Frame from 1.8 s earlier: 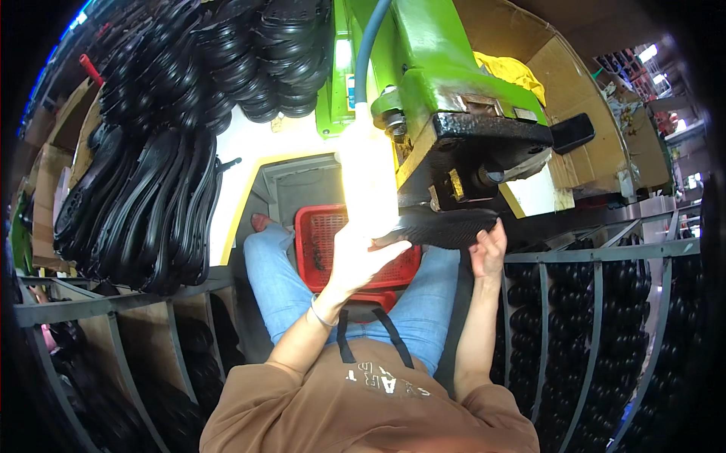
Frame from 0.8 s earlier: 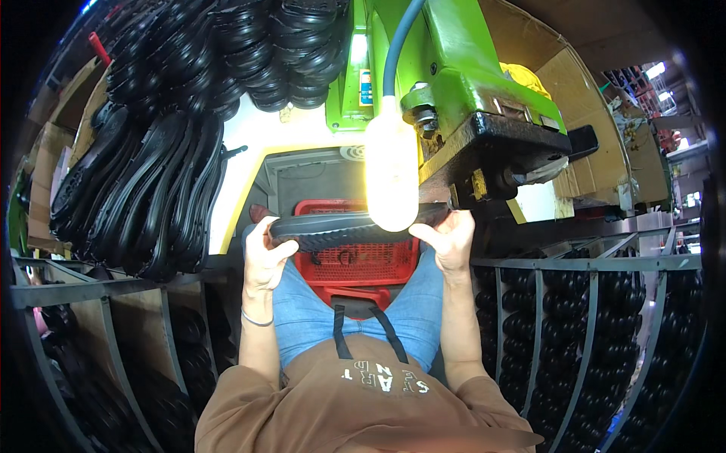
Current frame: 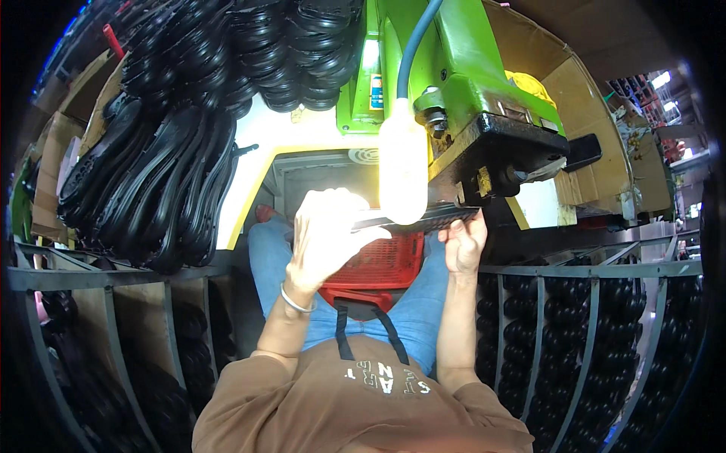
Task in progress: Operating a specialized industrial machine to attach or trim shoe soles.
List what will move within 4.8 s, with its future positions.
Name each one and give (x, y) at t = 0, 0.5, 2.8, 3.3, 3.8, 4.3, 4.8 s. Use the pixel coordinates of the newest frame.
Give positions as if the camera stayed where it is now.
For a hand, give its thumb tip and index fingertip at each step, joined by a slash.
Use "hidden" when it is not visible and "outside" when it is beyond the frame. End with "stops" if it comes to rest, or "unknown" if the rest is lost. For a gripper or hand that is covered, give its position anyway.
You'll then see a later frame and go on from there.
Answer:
black rubber shoe sole: (417, 219) (422, 216) (414, 221) (450, 215) (425, 217) (375, 226) (432, 217)
left hand: (379, 235)/(367, 211) (389, 228)/(373, 208) (379, 237)/(362, 221) (434, 226)/(405, 194) (377, 233)/(351, 208) (318, 236)/(306, 222) (394, 229)/(369, 210)
right hand: (453, 217)/(462, 204) (462, 210)/(465, 201) (454, 219)/(476, 189) (486, 213)/(488, 198) (477, 214)/(495, 193) (429, 226)/(454, 198) (471, 225)/(499, 204)

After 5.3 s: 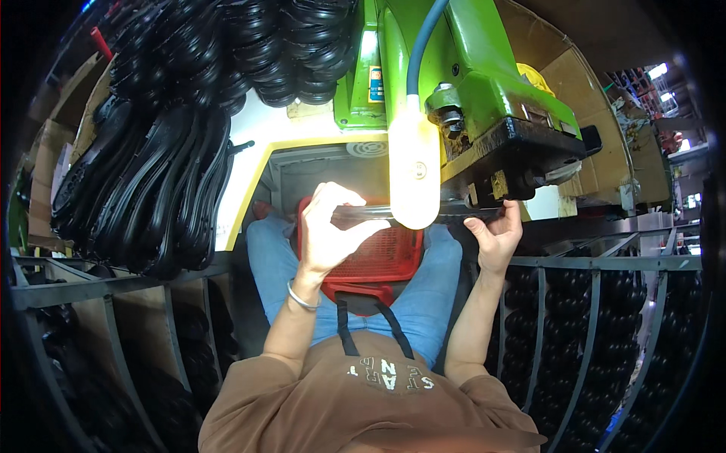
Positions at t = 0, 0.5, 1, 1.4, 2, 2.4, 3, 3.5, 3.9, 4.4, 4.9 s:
black rubber shoe sole: (420, 211) (361, 221) (393, 228) (412, 226) (393, 223) (396, 222) (415, 230) (398, 225) (407, 253) (398, 252) (413, 243)
left hand: (381, 224)/(357, 206) (323, 236)/(304, 223) (348, 223)/(353, 222) (376, 219)/(379, 215) (377, 237)/(360, 216) (397, 238)/(381, 210) (398, 239)/(384, 214) (377, 248)/(363, 219) (397, 269)/(393, 241) (338, 212)/(345, 209) (359, 241)/(358, 213)
right hand: (465, 218)/(491, 193) (402, 227)/(437, 193) (415, 236)/(448, 201) (428, 236)/(463, 203) (410, 228)/(446, 199) (400, 231)/(433, 200) (427, 246)/(433, 234) (430, 242)/(447, 213) (410, 262)/(417, 229) (431, 266)/(443, 245) (475, 263)/(480, 238)

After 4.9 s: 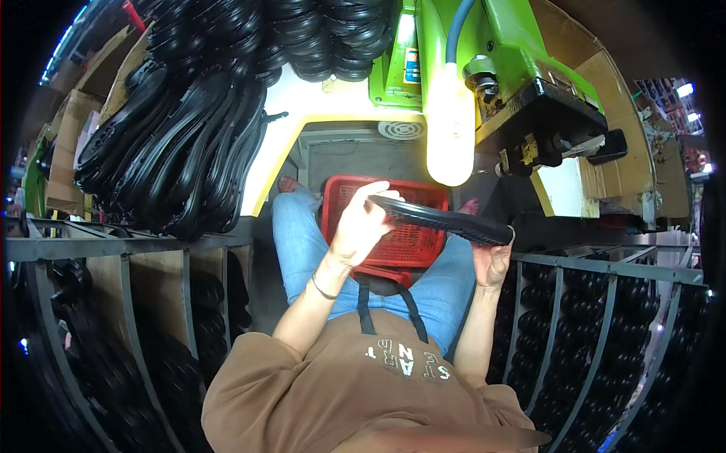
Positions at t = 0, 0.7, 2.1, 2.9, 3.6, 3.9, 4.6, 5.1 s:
black rubber shoe sole: (440, 220) (451, 223) (509, 224) (560, 112) (545, 103) (548, 107) hidden hidden
black rubber shoe sole: outside outside outside outside outside outside (374, 210) (449, 212)
left hand: (388, 214)/(388, 187) (442, 235)/(436, 219) (426, 211)/(429, 201) (386, 219)/(387, 216) (328, 86)/(329, 85) outside (317, 179)/(327, 179) (460, 221)/(441, 216)
right hand: (499, 249)/(505, 226) (464, 232)/(452, 211) (528, 263)/(541, 252) (524, 116)/(549, 120) (531, 130)/(555, 126) (531, 150)/(554, 145) (401, 250)/(422, 200) (385, 271)/(387, 241)

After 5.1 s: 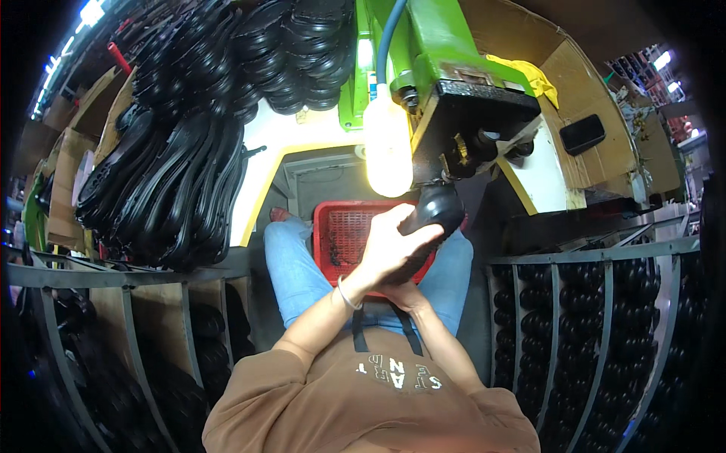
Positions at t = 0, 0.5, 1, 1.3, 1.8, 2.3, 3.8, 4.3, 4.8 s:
black rubber shoe sole: (429, 224) (424, 230) (443, 209) (423, 207) (438, 205) (381, 216) (429, 210) (442, 216) (455, 202)
left hand: (434, 230)/(417, 228) (412, 235)/(406, 217) (405, 223)/(394, 196) (379, 226)/(367, 203) (394, 222)/(383, 202) (327, 235)/(316, 213) (419, 216)/(411, 204) (406, 224)/(395, 206) (422, 217)/(398, 202)
right hand: (373, 288)/(373, 259) (429, 271)/(427, 249) (490, 214)/(497, 201) (479, 209)/(489, 195) (491, 202)/(503, 187) (438, 209)/(454, 187) (402, 250)/(396, 226) (472, 226)/(480, 209) (491, 203)/(504, 181)

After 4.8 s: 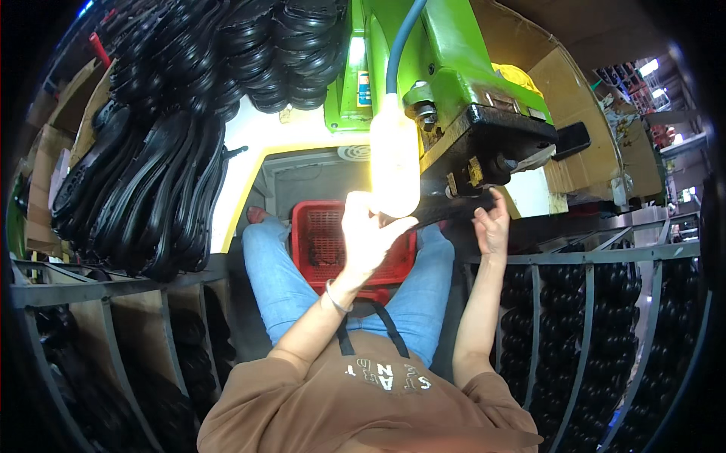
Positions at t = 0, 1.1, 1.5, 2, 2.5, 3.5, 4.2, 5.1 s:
black rubber shoe sole: (440, 208) (431, 204) (421, 207) (369, 222) (379, 223) (437, 214) (340, 225) (381, 223)
left hand: (410, 224)/(385, 209) (397, 219)/(376, 199) (364, 222)/(349, 202) (302, 237)/(289, 223) (361, 246)/(352, 219) (397, 233)/(380, 204) (293, 256)/(271, 244) (316, 239)/(305, 215)
right hand: (476, 209)/(489, 188) (464, 202)/(477, 181) (469, 203)/(491, 175) (417, 224)/(442, 195) (386, 225)/(417, 207) (470, 220)/(486, 205) (377, 228)/(414, 192) (423, 233)/(449, 209)

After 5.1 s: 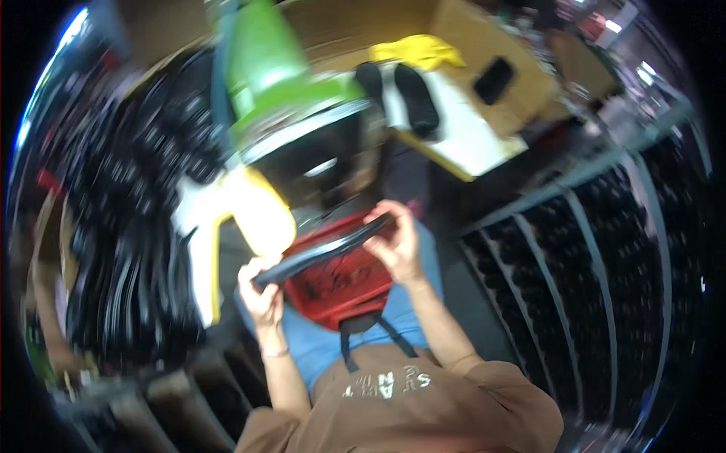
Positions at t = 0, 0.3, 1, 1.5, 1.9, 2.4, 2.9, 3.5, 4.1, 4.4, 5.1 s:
black rubber shoe sole: (324, 249) (310, 253) (289, 258) (308, 260) (303, 248) (286, 270) (304, 267) (328, 252) (339, 222) (310, 248) (328, 259)
left hand: (276, 286)/(261, 269) (268, 292)/(251, 273) (248, 301)/(238, 286) (264, 307)/(250, 291) (263, 284)/(250, 271) (251, 309)/(245, 300) (262, 316)/(249, 306) (326, 267)/(305, 250) (336, 237)/(308, 218) (322, 248)/(290, 249) (338, 284)/(307, 270)
right hand: (366, 242)/(383, 207) (356, 236)/(370, 199) (325, 245)/(341, 205) (341, 254)/(365, 200) (350, 226)/(367, 189) (303, 268)/(329, 209) (331, 271)/(357, 211) (340, 250)/(345, 232) (346, 222)/(353, 201) (326, 239)/(342, 212) (359, 254)/(354, 223)

